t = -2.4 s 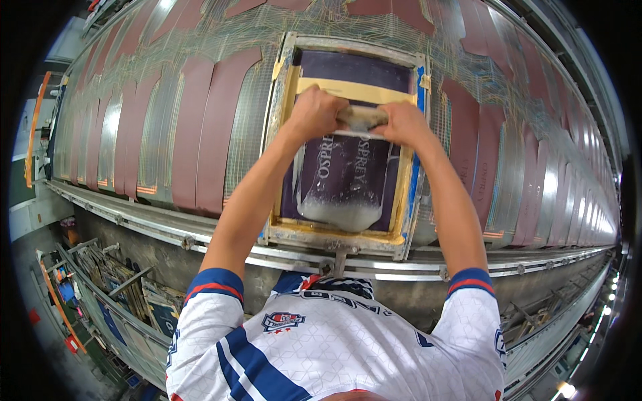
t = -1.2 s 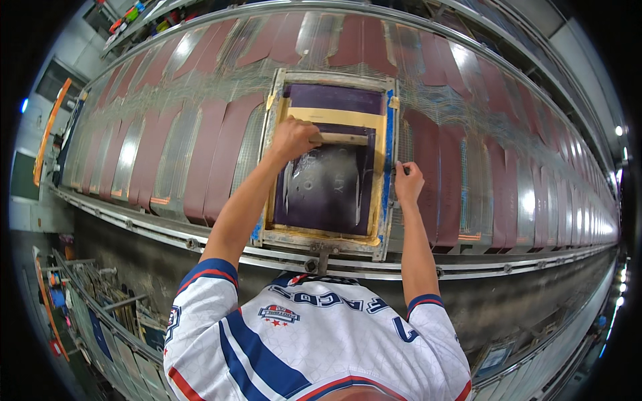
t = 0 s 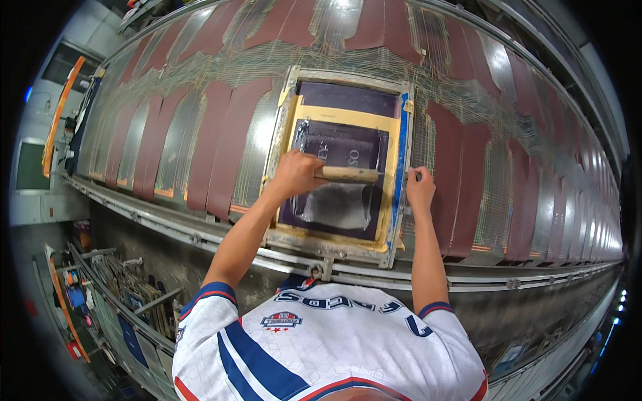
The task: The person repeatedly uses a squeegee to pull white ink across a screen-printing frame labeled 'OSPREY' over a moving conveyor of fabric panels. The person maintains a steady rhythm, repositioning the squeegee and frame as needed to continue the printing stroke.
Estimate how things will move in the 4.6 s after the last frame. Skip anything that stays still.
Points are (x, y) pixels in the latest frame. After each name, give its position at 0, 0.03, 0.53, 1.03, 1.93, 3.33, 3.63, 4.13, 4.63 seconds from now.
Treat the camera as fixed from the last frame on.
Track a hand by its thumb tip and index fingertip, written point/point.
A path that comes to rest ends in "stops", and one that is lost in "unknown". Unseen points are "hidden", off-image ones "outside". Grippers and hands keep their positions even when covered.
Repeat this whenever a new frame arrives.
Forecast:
wooden-handled squeegee: (341, 174) (343, 164) (348, 118) (341, 179) (337, 213) (337, 213) (332, 222) (345, 152) (350, 250)
left hand: (323, 185)/(318, 173) (324, 176)/(319, 164) (336, 132)/(330, 118) (326, 186)/(322, 175) (324, 216)/(319, 206) (317, 216)/(314, 206) (312, 224)/(310, 213) (320, 157)/(321, 151) (327, 254)/(330, 246)
right hand: (409, 167)/(413, 173) (408, 163)/(413, 167) (362, 136)/(368, 127) (357, 192)/(361, 182) (353, 220)/(355, 210) (387, 166)/(396, 162) (416, 162)/(417, 168) (419, 159)/(420, 167) (430, 185)/(429, 190)

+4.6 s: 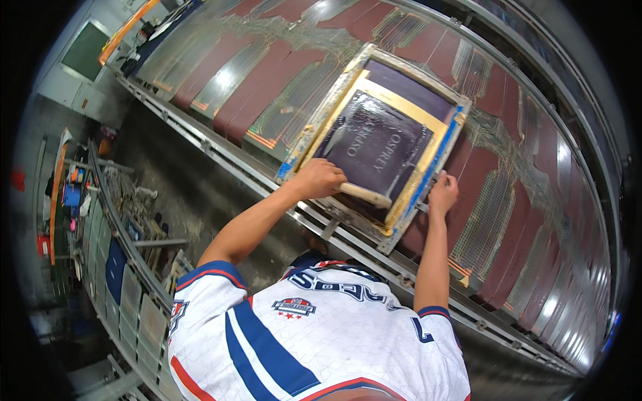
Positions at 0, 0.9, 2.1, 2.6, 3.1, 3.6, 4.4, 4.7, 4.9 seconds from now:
wooden-handled squeegee: (357, 191) (378, 130) (397, 96) (387, 116) (360, 149) (400, 91) (360, 152) (399, 95) (406, 88)
left hand: (335, 187)/(341, 181) (360, 133)/(360, 124) (382, 101)/(382, 90) (370, 118)/(373, 109) (341, 147)/(344, 138) (386, 92)/(386, 84) (342, 149)/(345, 140) (383, 99)/(384, 88) (391, 91)/(392, 81)
right hand: (443, 172)/(440, 178) (432, 133)/(439, 132) (405, 117)/(410, 112) (397, 135)/(401, 129) (375, 164)/(379, 158) (411, 106)/(415, 101) (378, 167)/(379, 159) (409, 114)/(413, 109) (414, 104)/(420, 101)

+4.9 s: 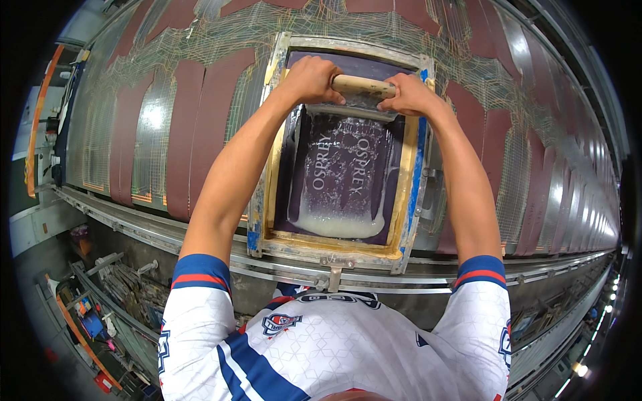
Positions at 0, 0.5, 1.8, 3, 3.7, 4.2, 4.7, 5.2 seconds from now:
wooden-handled squeegee: (359, 87) (335, 235) (361, 142) (336, 248) (344, 108) (330, 242) (347, 101) (331, 237)
OSPREY screen-printing frame: (346, 147) (346, 147) (339, 153) (335, 158) stops
left hand: (341, 104)/(336, 84) (315, 239)/(309, 230) (330, 156)/(320, 141) (314, 254)/(310, 243) (329, 122)/(325, 100) (311, 249)/(308, 239) (333, 120)/(325, 99) (312, 239)/(310, 231)
right hand: (380, 109)/(385, 97) (363, 243)/(361, 230) (444, 184)/(444, 186) (435, 177)/(435, 177) (370, 129)/(376, 116) (358, 251)/(361, 242) (372, 126)/(378, 111) (364, 241)/(364, 233)

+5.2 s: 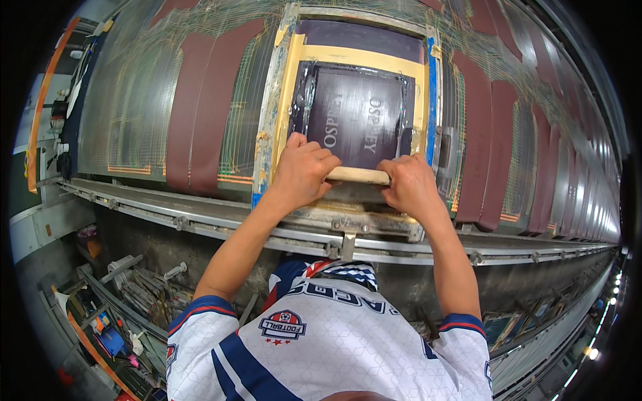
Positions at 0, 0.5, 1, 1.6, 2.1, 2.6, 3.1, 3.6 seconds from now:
wooden-handled squeegee: (353, 175) (359, 128) (368, 49) (352, 183) (363, 59) (363, 104) (359, 187) (355, 216)
left hand: (333, 177)/(333, 165) (336, 137)/(335, 123) (354, 63)/(349, 44) (331, 188)/(328, 178) (345, 73)/(341, 56) (343, 115)/(340, 100) (332, 188)/(331, 177) (318, 220)/(322, 209)
right hand: (387, 182)/(387, 172) (388, 144)/(387, 131) (389, 70)/(395, 59) (381, 194)/(381, 182) (387, 81)/(390, 70) (388, 123)/(388, 111) (445, 122)/(455, 117) (452, 118)/(452, 121)

